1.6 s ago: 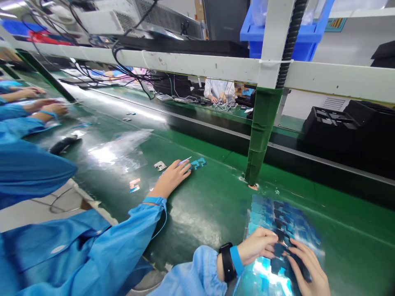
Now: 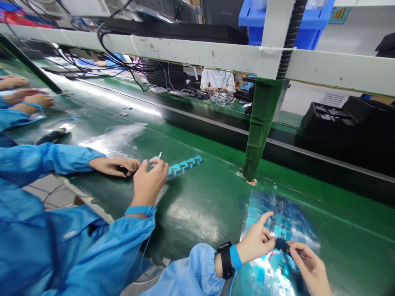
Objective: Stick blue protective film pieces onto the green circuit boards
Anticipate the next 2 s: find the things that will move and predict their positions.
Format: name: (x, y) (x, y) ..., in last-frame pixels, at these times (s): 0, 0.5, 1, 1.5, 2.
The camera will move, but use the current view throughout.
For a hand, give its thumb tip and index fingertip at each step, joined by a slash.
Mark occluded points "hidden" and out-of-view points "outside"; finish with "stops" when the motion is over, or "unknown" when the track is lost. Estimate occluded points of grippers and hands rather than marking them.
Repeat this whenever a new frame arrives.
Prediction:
left hand: (273, 244)/(273, 216) (274, 244)/(277, 251) (278, 249)/(275, 254) (273, 242)/(272, 242) (275, 244)/(273, 244)
right hand: (291, 252)/(289, 250) (293, 251)/(291, 249) (292, 254)/(289, 251) (294, 250)/(296, 247) (296, 250)/(297, 248)

